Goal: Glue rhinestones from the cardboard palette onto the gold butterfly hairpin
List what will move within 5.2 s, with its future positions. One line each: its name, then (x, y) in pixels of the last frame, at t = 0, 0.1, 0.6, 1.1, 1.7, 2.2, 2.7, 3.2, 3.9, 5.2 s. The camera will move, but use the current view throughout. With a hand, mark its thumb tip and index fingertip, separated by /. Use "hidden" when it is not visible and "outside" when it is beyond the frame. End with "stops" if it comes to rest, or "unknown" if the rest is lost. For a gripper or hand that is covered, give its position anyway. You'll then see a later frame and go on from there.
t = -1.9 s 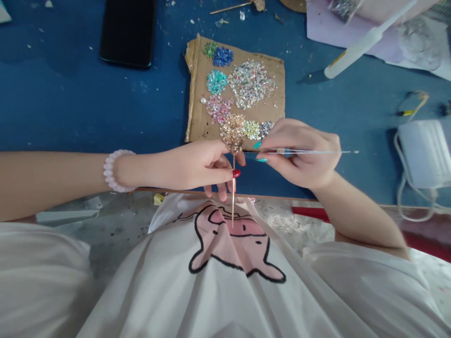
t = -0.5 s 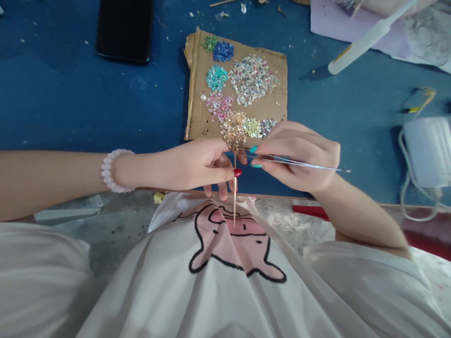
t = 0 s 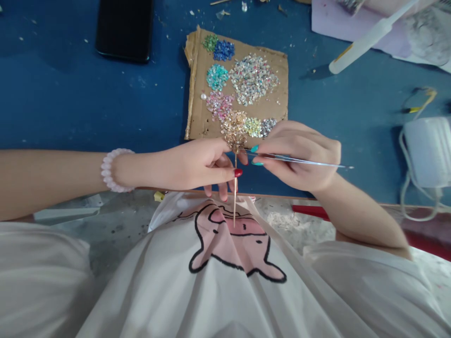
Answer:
gold butterfly hairpin: (235, 167) (235, 167) (236, 168) (237, 167) (238, 158) (236, 140) (237, 133) (245, 89) (243, 116) (245, 120)
metal tweezers: (296, 161) (296, 161) (297, 161) (303, 163) (358, 118) (289, 117) (305, 108) (322, 54) (309, 88) (308, 92)
left hand: (243, 178)/(245, 167) (243, 178)/(245, 168) (244, 181)/(245, 170) (243, 180)/(248, 173) (250, 166)/(247, 179) (251, 142)/(243, 158) (243, 135)/(242, 153) (255, 85)/(251, 108) (251, 119)/(249, 135) (252, 128)/(241, 149)
right hand: (252, 162)/(252, 159) (253, 161)/(252, 161) (252, 162)/(251, 159) (257, 164)/(255, 158) (305, 132)/(295, 129) (269, 129)/(269, 120) (277, 115)/(272, 110) (305, 32)/(294, 49) (284, 86)/(275, 90) (278, 91)/(271, 96)

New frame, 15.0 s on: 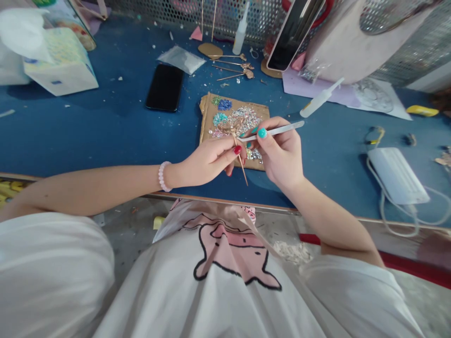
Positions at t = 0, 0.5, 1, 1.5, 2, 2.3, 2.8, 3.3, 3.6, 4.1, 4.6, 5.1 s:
gold butterfly hairpin: (237, 149) (232, 146) (233, 146) (236, 146) (239, 154) (241, 158) (241, 160) (242, 163) stops
metal tweezers: (273, 131) (276, 119) (248, 149) (320, 124) (301, 170) (280, 166) (278, 168) (281, 171) (284, 169) (298, 164) (309, 156) (319, 139)
left hand: (243, 149)/(241, 161) (238, 141)/(241, 151) (238, 144)/(239, 145) (239, 149)/(243, 151) (245, 159)/(247, 158) (243, 164)/(245, 164) (242, 165)/(245, 167) (241, 168)/(245, 173) stops
right hand: (256, 135)/(255, 135) (264, 132)/(257, 141) (248, 154)/(247, 157) (293, 134)/(289, 127) (267, 158)/(268, 158) (259, 157)/(258, 160) (248, 158)/(254, 151) (254, 158)/(258, 155) (262, 155)/(265, 153) (264, 154)/(271, 151) (274, 148)/(283, 140) (287, 134)/(286, 126)

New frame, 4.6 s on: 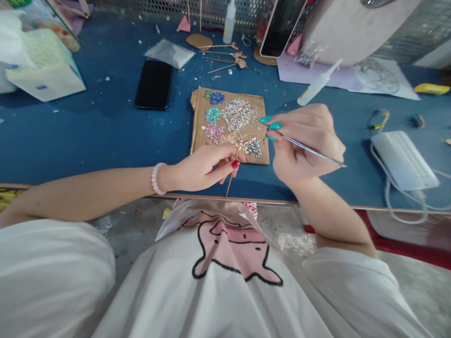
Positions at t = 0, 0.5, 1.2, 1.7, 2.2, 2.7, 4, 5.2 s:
metal tweezers: (302, 146) (313, 126) (322, 108) (303, 119) (305, 118) (313, 110) (281, 94) (289, 94)
right hand: (265, 140)/(273, 131) (278, 124)/(277, 115) (283, 121)/(285, 109) (267, 138)/(264, 128) (267, 135)/(265, 125) (280, 125)/(274, 116) (270, 95)/(276, 96) (270, 96)/(274, 99)

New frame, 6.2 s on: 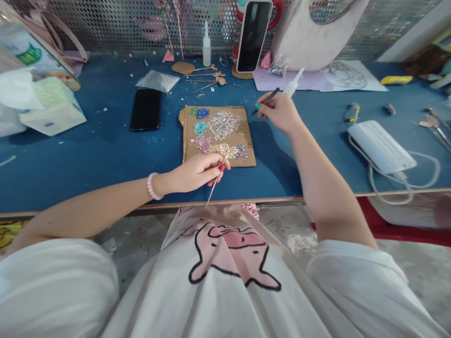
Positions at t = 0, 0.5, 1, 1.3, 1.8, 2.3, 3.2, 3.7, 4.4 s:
metal tweezers: (266, 101) (264, 110) (262, 110) (262, 108) (262, 110) (262, 108) (263, 107) (264, 108) (259, 124)
left hand: (223, 168)/(227, 173) (223, 168)/(227, 173) (222, 169)/(227, 173) (221, 169)/(226, 173) (221, 170)/(226, 173) (220, 170)/(226, 173) (221, 170)/(227, 173) (221, 170)/(226, 174) (222, 156)/(221, 164)
right hand: (249, 106)/(256, 106) (252, 112)/(254, 115) (248, 112)/(252, 117) (249, 107)/(252, 116) (249, 109)/(251, 117) (249, 103)/(251, 115) (260, 92)/(253, 111) (256, 93)/(252, 113) (242, 120)/(244, 132)

